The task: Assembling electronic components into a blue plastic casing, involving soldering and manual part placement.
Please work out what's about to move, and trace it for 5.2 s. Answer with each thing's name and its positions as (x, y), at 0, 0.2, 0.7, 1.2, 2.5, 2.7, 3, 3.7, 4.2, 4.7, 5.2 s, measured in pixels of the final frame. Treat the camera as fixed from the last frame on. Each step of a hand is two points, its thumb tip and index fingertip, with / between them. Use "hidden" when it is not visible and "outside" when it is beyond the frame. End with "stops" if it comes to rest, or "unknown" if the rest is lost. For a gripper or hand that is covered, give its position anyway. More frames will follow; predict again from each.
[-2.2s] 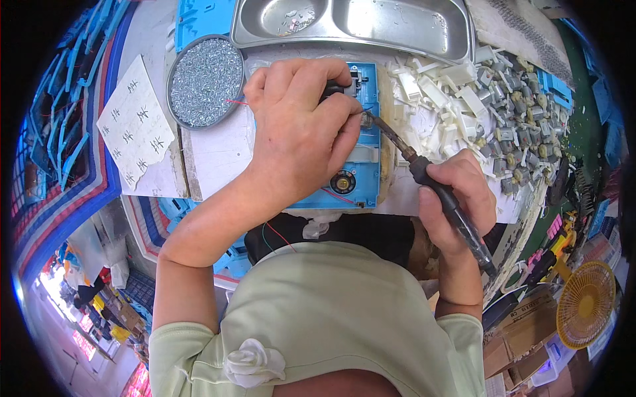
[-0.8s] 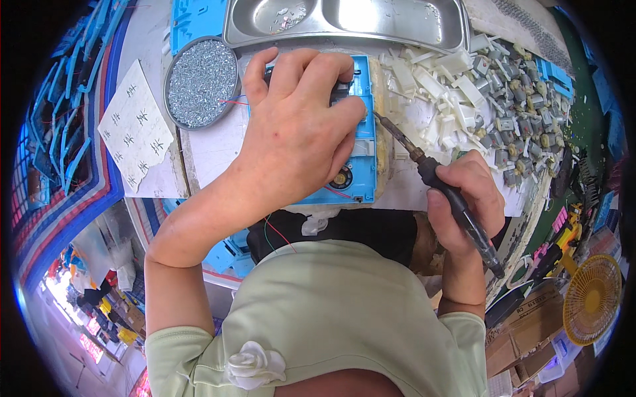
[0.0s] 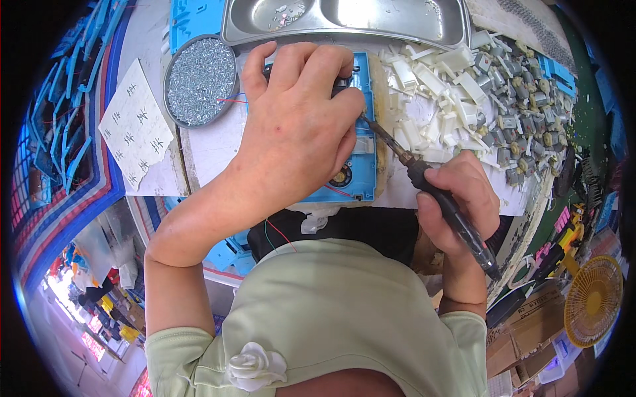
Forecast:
black soldering iron: (435, 189) (435, 188) (444, 189) (438, 189) (443, 190) (447, 190) (451, 191) (458, 174) (346, 70) (346, 76) (425, 144)
thin red and blue wire pair: (235, 99) (235, 99) (235, 99) (235, 99) (235, 99) (235, 99) (235, 99) (285, 98) (301, 92) (313, 88) (315, 97)
left hand: (340, 122)/(344, 112) (339, 123)/(344, 113) (339, 124)/(345, 111) (337, 122)/(346, 112) (340, 121)/(342, 113) (337, 122)/(340, 114) (336, 119)/(339, 116) (269, 109)/(270, 93) (306, 103)/(301, 95) (304, 103)/(302, 97) (303, 110)/(296, 103)
right hand: (416, 188)/(431, 170) (416, 186)/(431, 168) (422, 188)/(439, 169) (418, 188)/(435, 169) (424, 187)/(437, 175) (428, 186)/(442, 175) (432, 186)/(449, 174) (438, 174)/(463, 153) (313, 97)/(303, 22) (327, 95)/(303, 39) (398, 152)/(432, 117)

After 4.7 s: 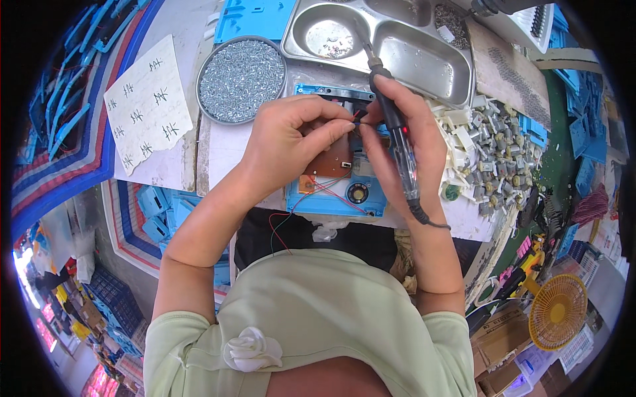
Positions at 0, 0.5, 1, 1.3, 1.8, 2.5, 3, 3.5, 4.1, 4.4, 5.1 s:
black soldering iron: (393, 117) (440, 176) (411, 192) (409, 189) (419, 189) (412, 182) (417, 189) (432, 193) (463, 202) (466, 190) (435, 235)
thin red and blue wire pair: (358, 118) (351, 125) (344, 125) (344, 124) (344, 125) (344, 125) (346, 124) (345, 123) (336, 123) stops
left hand: (344, 128)/(341, 122) (339, 133)/(335, 126) (337, 131)/(332, 125) (338, 130)/(333, 125) (339, 127)/(332, 123) (340, 128)/(333, 124) (338, 126)/(332, 124) (341, 126)/(332, 123) (372, 156)/(381, 145) (360, 165)/(371, 160) (346, 180)/(355, 173)
right hand: (367, 126)/(375, 81) (418, 180)/(449, 159) (393, 192)/(409, 176) (390, 189)/(403, 175) (402, 190)/(412, 176) (397, 183)/(407, 166) (401, 192)/(415, 173) (418, 197)/(433, 181) (449, 203)/(470, 190) (443, 197)/(470, 180) (424, 240)/(434, 224)

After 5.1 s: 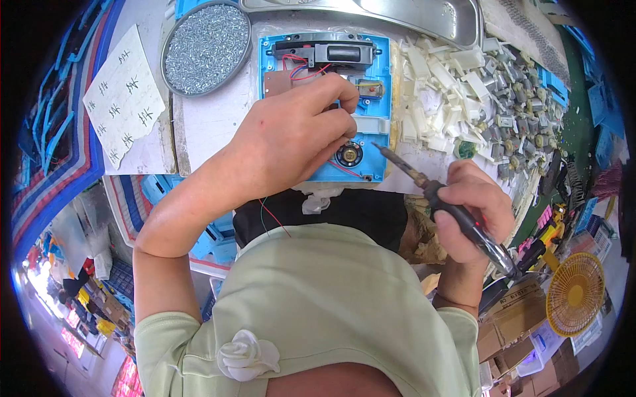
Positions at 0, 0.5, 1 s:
black soldering iron: (447, 204) (430, 198) (429, 195)
right hand: (433, 209)/(446, 191) (416, 201)/(421, 184) (416, 198)/(420, 179)

